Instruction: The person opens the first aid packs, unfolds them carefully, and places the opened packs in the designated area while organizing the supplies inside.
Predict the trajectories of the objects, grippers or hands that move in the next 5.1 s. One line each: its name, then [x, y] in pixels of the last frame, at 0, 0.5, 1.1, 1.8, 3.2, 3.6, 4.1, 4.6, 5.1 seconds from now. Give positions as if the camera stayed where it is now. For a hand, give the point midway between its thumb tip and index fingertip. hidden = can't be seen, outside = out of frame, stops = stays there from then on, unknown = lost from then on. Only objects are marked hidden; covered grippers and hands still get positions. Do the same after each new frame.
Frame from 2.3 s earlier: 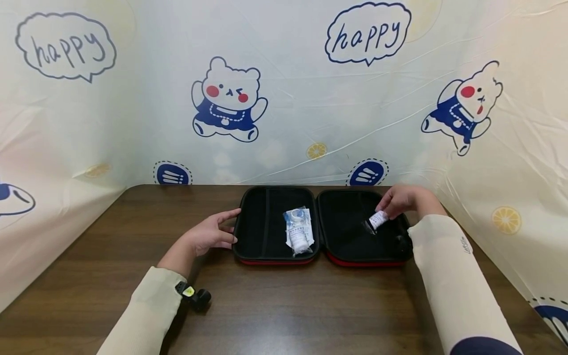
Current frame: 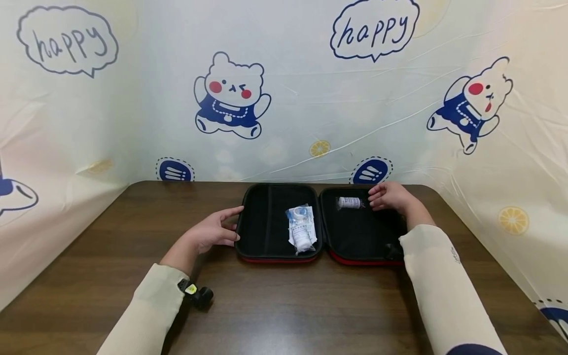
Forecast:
wrapped white bandage roll: [302, 238] [302, 238] [302, 238] [302, 238] [313, 228] [326, 223] [345, 215] [357, 213] [372, 209]
right hand: [362, 199] [356, 197] [335, 199] [297, 217] [309, 225] [323, 220] [343, 214] [356, 211] [370, 207]

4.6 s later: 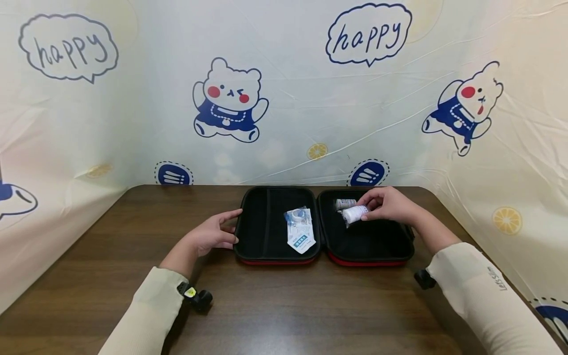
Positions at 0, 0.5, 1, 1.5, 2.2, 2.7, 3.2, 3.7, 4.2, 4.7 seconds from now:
wrapped white bandage roll: [354, 214] [369, 210] [381, 209] [386, 215] [370, 220] [360, 220] [353, 218] [347, 218] stops
right hand: [353, 212] [367, 209] [380, 207] [383, 213] [368, 221] [363, 219] [359, 218] [359, 218] [356, 210] [336, 209]

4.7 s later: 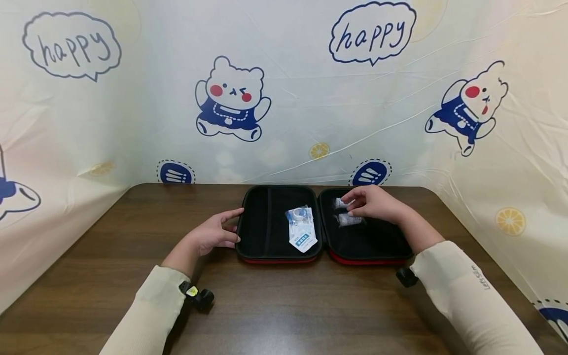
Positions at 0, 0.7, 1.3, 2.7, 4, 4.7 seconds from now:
tape roll in blue-clear wrapper: [299, 214] [299, 214] [299, 214] [302, 215] [312, 202] [328, 202]
right hand: [338, 208] [314, 204] [294, 200] [297, 214] [311, 197] [329, 199]

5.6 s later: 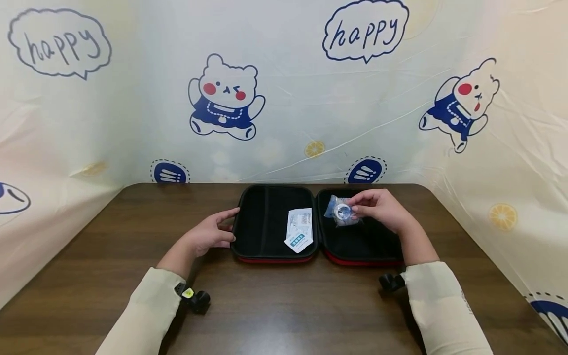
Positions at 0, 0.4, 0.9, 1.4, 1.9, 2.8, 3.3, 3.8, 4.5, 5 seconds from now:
tape roll in blue-clear wrapper: [343, 211] [350, 216] [362, 214] [370, 213] [384, 222] [383, 232] [371, 236] [362, 237] stops
right hand: [343, 207] [349, 211] [359, 209] [366, 209] [380, 215] [378, 230] [369, 233] [365, 231] [368, 227] [376, 222]

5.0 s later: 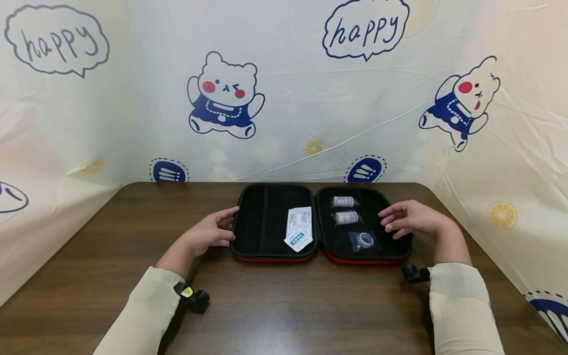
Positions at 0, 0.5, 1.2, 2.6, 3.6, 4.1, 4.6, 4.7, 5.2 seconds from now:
small white and blue wipe packet: [298, 240] [298, 240] [298, 240] [298, 240] [300, 241] [299, 237] [288, 229] [286, 227] [274, 217]
left hand: [228, 222] [227, 221] [225, 213] [279, 222] [294, 238] [289, 229] [280, 221] [277, 219] [265, 210]
right hand: [376, 221] [387, 212] [388, 217] [389, 222] unknown

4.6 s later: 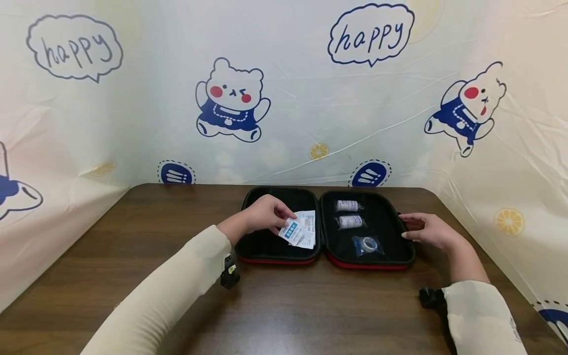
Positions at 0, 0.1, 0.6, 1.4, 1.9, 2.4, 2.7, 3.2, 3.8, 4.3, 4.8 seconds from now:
small white and blue wipe packet: [292, 232] [290, 230] [278, 219] [268, 208] [259, 202] [261, 204] [262, 204] [272, 206] [278, 208] stops
left hand: [284, 224] [281, 221] [269, 212] [257, 200] [247, 194] [250, 197] [251, 196] [260, 199] [264, 201] [263, 196] [277, 199]

